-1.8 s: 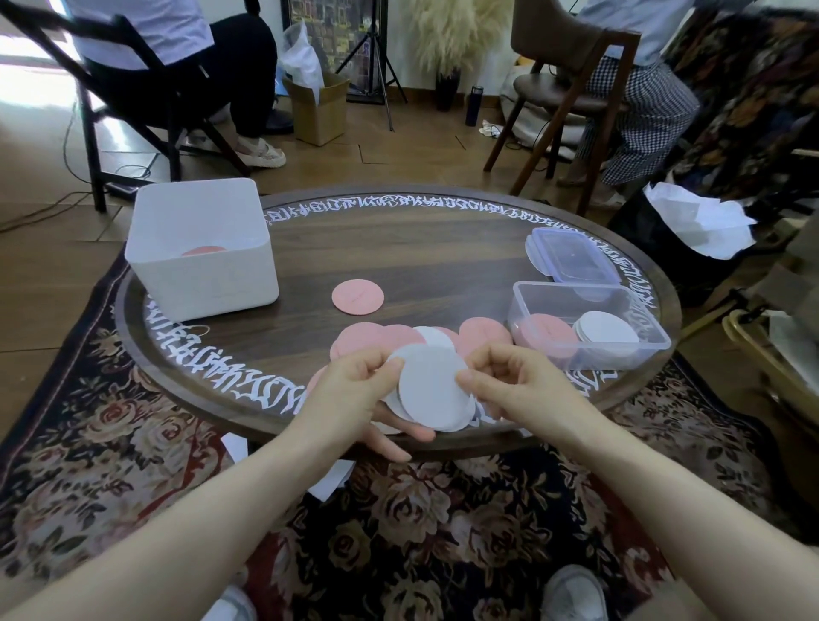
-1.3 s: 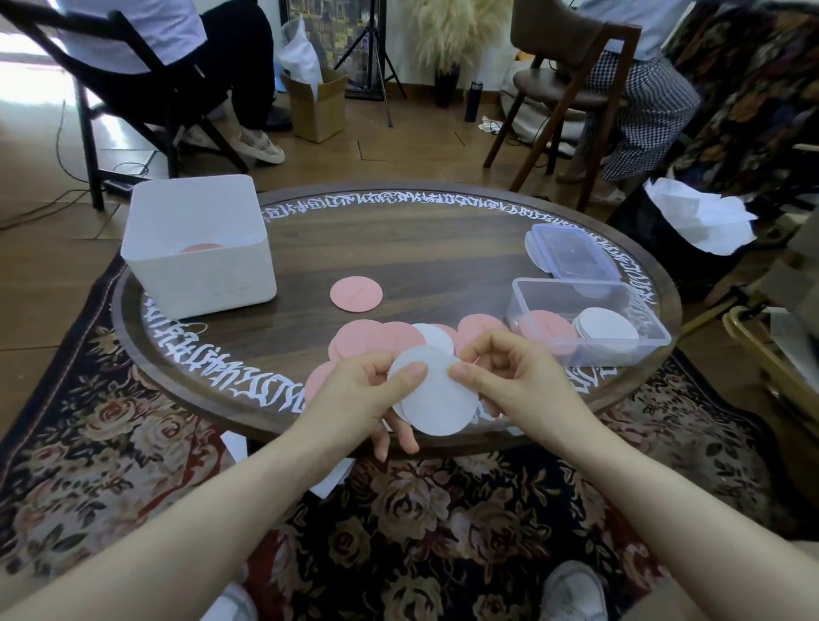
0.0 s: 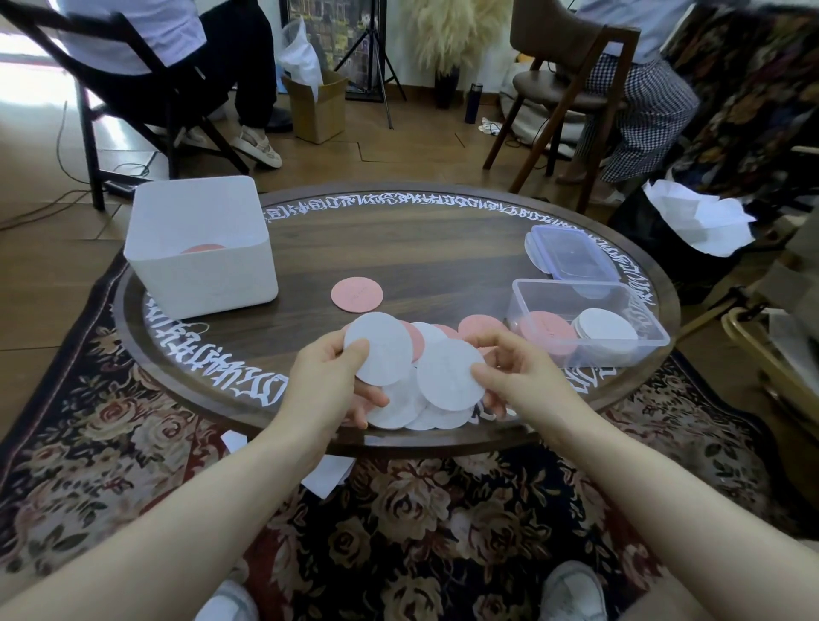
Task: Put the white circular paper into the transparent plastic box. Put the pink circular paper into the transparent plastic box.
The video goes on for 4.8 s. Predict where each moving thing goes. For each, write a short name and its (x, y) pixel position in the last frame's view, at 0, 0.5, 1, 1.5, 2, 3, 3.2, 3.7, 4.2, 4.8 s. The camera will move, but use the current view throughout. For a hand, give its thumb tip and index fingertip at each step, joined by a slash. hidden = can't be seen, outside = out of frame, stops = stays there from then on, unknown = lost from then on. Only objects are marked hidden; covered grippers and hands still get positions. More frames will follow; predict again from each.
stack of white paper circles: (379, 348) (423, 356) (461, 371) (464, 381) (465, 380) (618, 311) (613, 320) (606, 325) stops
left hand: (362, 340)/(381, 343) (405, 358)/(417, 354) (447, 366)/(454, 358) (454, 368)/(459, 367) (450, 371)/(448, 375) (416, 403)/(412, 350) (421, 403)/(413, 354) (418, 401)/(414, 350) (397, 402)/(369, 330) (374, 400)/(357, 337)
right hand: (475, 372)/(464, 352) (446, 379)/(462, 381) (481, 378)/(480, 374) (489, 383)/(486, 380) (487, 386)/(496, 379) (635, 306)/(645, 303) (636, 318)/(641, 312) (636, 313)/(630, 316) (474, 355)/(469, 326) (492, 341)/(491, 332)

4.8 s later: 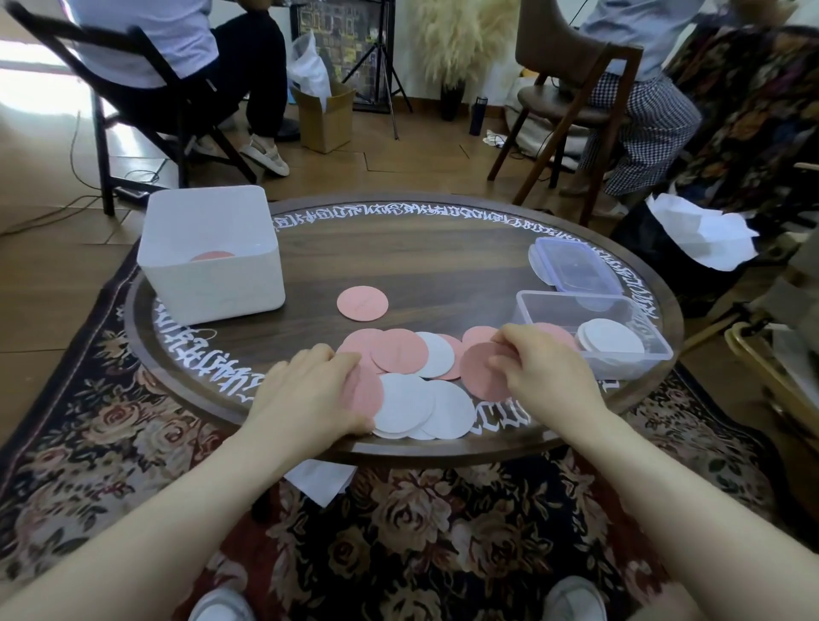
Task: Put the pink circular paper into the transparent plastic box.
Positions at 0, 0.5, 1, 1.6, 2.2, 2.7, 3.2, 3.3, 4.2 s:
stack of pink paper circles: (486, 371) (447, 368) (310, 319) (303, 320) (356, 331) (316, 312) (308, 309) (315, 311) (411, 398)
left hand: (378, 409)/(362, 346) (422, 365)/(410, 347) (319, 317)/(313, 319) (300, 320)/(306, 315) (326, 318)/(348, 332) (309, 315)/(311, 315) (294, 312)/(302, 305) (300, 312)/(308, 307) (408, 387)/(400, 394)
right hand: (495, 352)/(495, 343) (466, 370)/(467, 365) (354, 394)/(371, 356) (366, 390)/(386, 380) (403, 329)/(399, 328) (347, 381)/(371, 355) (391, 353)/(393, 345) (409, 339)/(407, 328) (428, 397)/(434, 389)

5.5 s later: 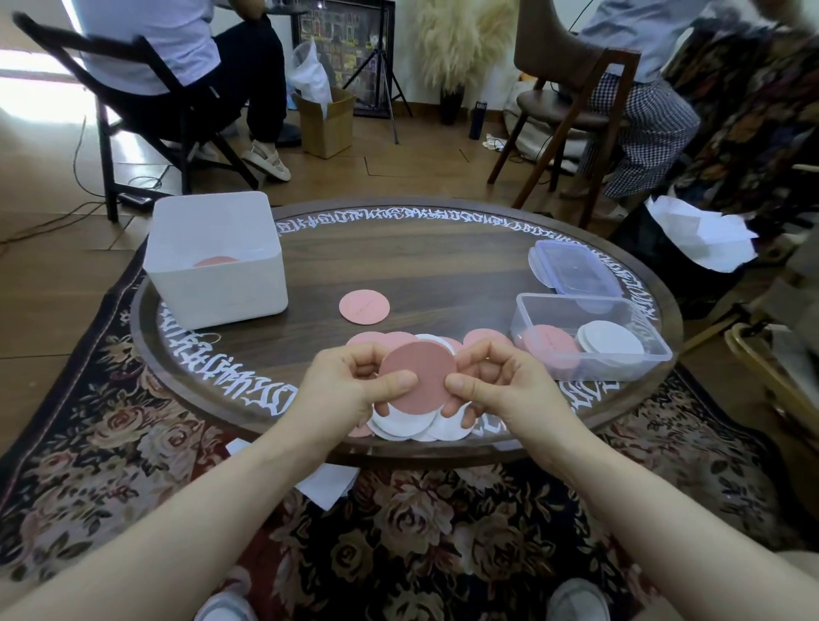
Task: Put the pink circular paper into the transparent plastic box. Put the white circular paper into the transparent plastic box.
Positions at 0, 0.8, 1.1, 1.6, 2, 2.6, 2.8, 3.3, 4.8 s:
stack of pink paper circles: (418, 376) (557, 332) (549, 340) stops
stack of white paper circles: (403, 407) (403, 407) (403, 407) (403, 407) (408, 404) (419, 406) (420, 398) (367, 352) (387, 353)
left hand: (412, 379)/(408, 379) (396, 419)/(397, 362) (397, 418)/(399, 361) (396, 419)/(396, 364) (402, 422)/(397, 369) (402, 413)/(403, 368) (403, 394)/(397, 351) (361, 348)/(358, 353) (373, 353)/(375, 349)
right hand: (446, 383)/(455, 370) (579, 332)/(577, 323) (566, 343)/(579, 338) (479, 357)/(481, 356) (405, 419)/(424, 380) (433, 418)/(443, 387) (442, 399)/(443, 380) (411, 400)/(423, 374) (420, 362)/(439, 368)

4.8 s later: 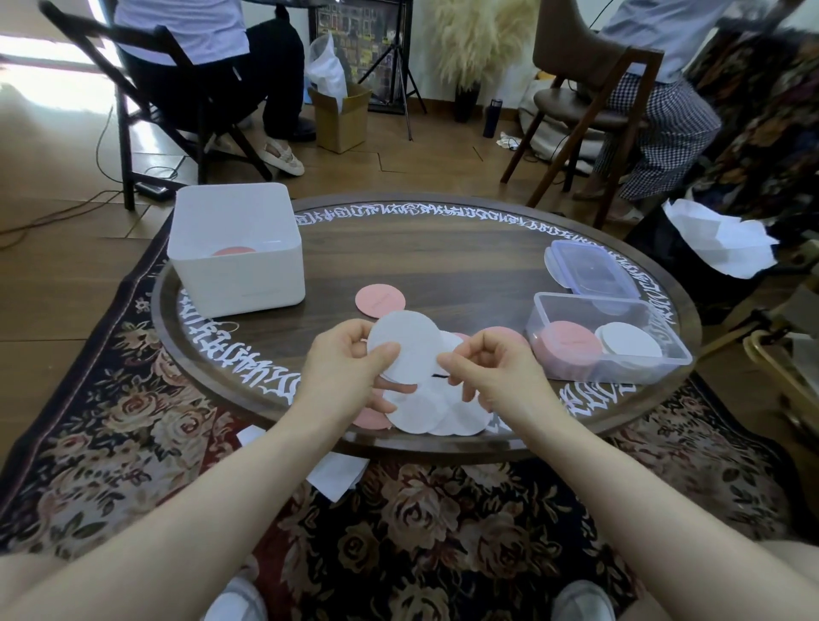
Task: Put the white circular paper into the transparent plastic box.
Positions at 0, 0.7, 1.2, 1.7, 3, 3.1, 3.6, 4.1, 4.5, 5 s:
stack of white paper circles: (406, 347) (376, 334) (377, 339) (390, 344) (449, 381) (453, 383) (462, 397) (465, 399) (474, 370) (649, 312)
left hand: (393, 346)/(394, 342) (362, 334)/(366, 330) (365, 340)/(367, 335) (376, 343)/(380, 337) (433, 383)/(433, 374) (434, 382)/(431, 383) (455, 390)/(453, 396) (458, 393)/(453, 390) (456, 369)/(453, 374) (444, 427)/(431, 415)
right hand: (439, 356)/(458, 363) (412, 419)/(431, 372) (420, 414)/(436, 375) (499, 373)/(490, 368) (469, 385)/(471, 378) (469, 386)/(476, 384) (480, 401)/(485, 397) (486, 403)/(489, 397) (491, 388)/(502, 386) (662, 321)/(670, 302)

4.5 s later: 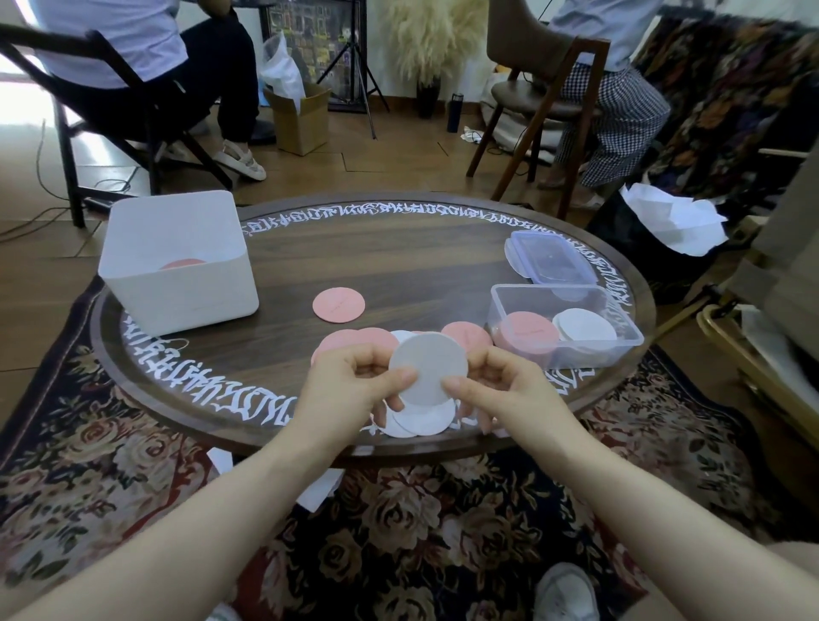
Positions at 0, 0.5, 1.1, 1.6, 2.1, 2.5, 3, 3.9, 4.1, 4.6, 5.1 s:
stack of white paper circles: (427, 369) (599, 296) (583, 323) (574, 322) (558, 337) (557, 338) (560, 338) (565, 335) (581, 334) stops
stack of white paper circles: hidden (386, 393) (386, 393) (386, 393) (386, 393) (386, 393) (386, 393) (386, 393) (386, 393) (386, 393) (415, 407)
transparent plastic box: (563, 327) (563, 327) (563, 327) (563, 327) (551, 340) stops
left hand: (410, 369)/(406, 374) (402, 428)/(392, 417) (398, 419)/(391, 412) (512, 384)/(532, 331) (493, 374)/(519, 360) (495, 373)/(522, 357) (500, 380)/(523, 358) (501, 381)/(520, 357) (471, 372)/(496, 346) (365, 380)/(378, 343) (350, 407)/(363, 365)
right hand: (445, 385)/(456, 382) (611, 304)/(618, 285) (601, 311)/(613, 288) (567, 349)/(541, 322) (556, 353)/(534, 347) (547, 356)/(536, 348) (550, 352)/(541, 352) (552, 359)/(527, 320) (569, 325)/(550, 288) (450, 392)/(446, 377) (414, 425)/(434, 381)

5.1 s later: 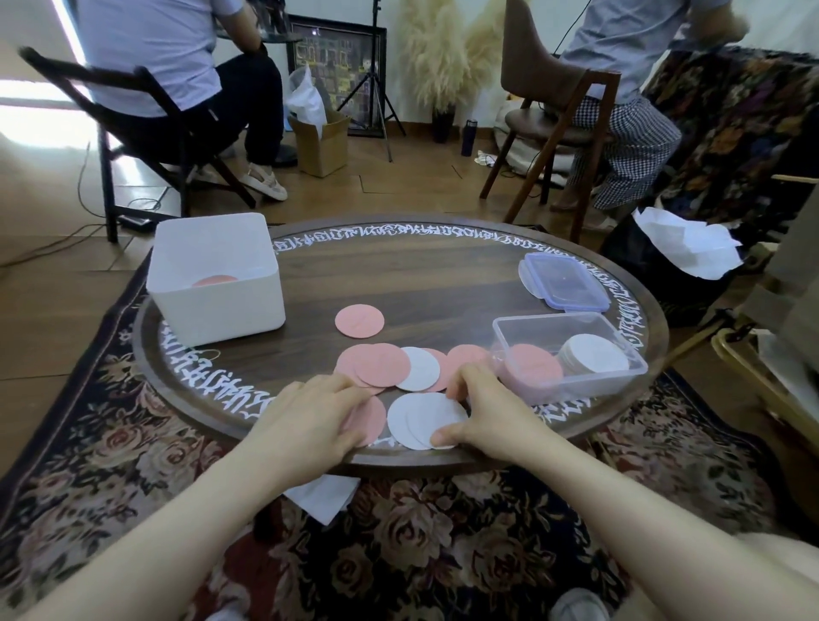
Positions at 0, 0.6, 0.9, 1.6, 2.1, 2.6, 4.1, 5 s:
stack of white paper circles: (434, 420) (430, 419) (412, 386) (372, 383) (350, 376) (392, 388) (418, 418) (608, 344)
left hand: (371, 418)/(384, 378) (370, 420)/(378, 391) (365, 355)/(375, 401) (367, 388)/(368, 383) (338, 377)/(345, 374) (356, 371)/(369, 379) (406, 415)/(399, 419) (435, 468)/(447, 444)
right hand: (432, 438)/(451, 396) (451, 406)/(455, 397) (443, 391)/(442, 380) (417, 432)/(440, 399) (417, 430)/(433, 391) (453, 392)/(454, 392) (432, 425)/(437, 424) (624, 340)/(618, 332)

